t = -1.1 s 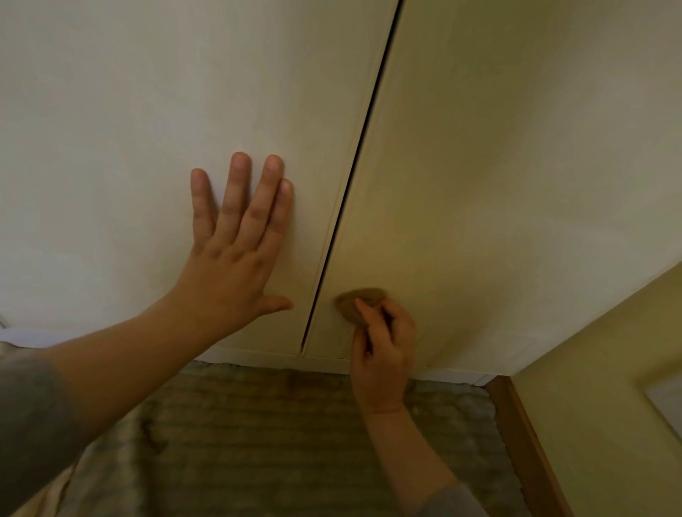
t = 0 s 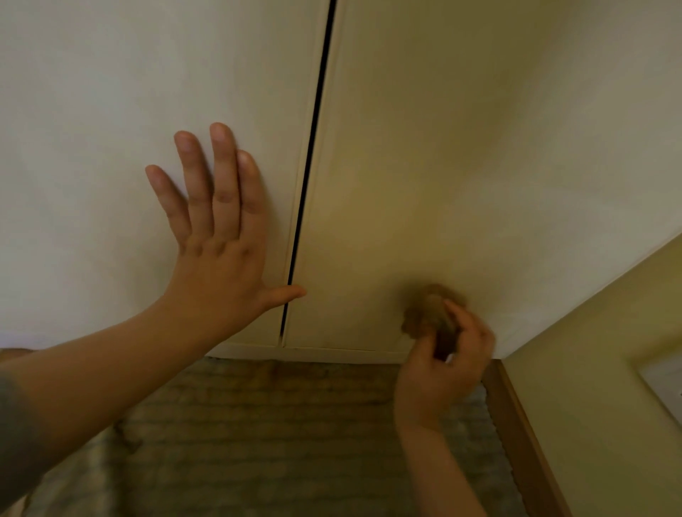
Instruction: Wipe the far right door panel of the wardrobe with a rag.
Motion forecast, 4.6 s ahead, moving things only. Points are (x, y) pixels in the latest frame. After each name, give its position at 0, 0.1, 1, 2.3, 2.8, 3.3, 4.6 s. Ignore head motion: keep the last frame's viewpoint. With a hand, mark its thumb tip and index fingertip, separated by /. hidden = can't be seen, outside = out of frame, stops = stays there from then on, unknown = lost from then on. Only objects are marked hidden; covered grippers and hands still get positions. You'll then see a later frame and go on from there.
brown rag: (433, 317) (459, 295) (394, 332) (452, 346) (493, 330) (541, 313) (408, 345)
left hand: (307, 284)/(233, 150) (305, 286)/(240, 154) (324, 282)/(252, 156) (324, 292)/(272, 189) (330, 285)/(271, 189) (330, 285)/(272, 189) (290, 306)/(280, 220)
right hand: (429, 320)/(443, 300) (453, 301)/(467, 281) (395, 351)/(392, 327) (448, 334)/(471, 336) unknown

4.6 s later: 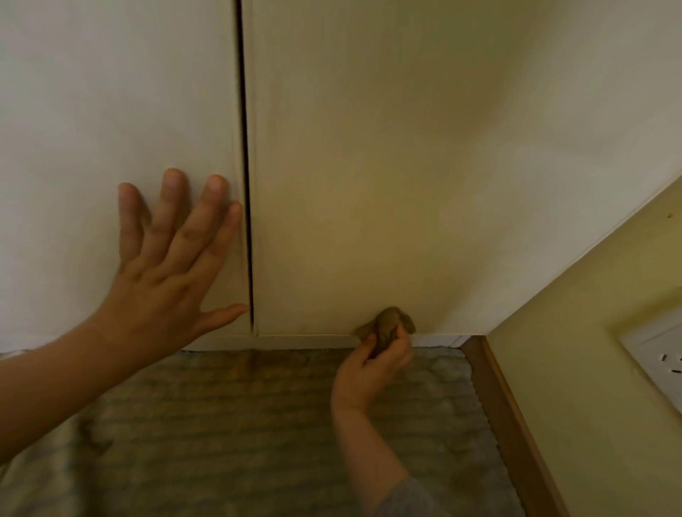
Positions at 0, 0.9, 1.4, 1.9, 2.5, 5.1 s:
brown rag: (387, 326) (288, 333) (426, 331) (481, 346) outside hidden
left hand: (251, 291)/(229, 197) (172, 304)/(188, 243) (249, 343)/(275, 287) (327, 378)/(339, 326) unknown
right hand: (371, 334)/(391, 320) (291, 344)/(295, 326) (429, 341)/(433, 324) (477, 357)/(492, 350) outside unknown

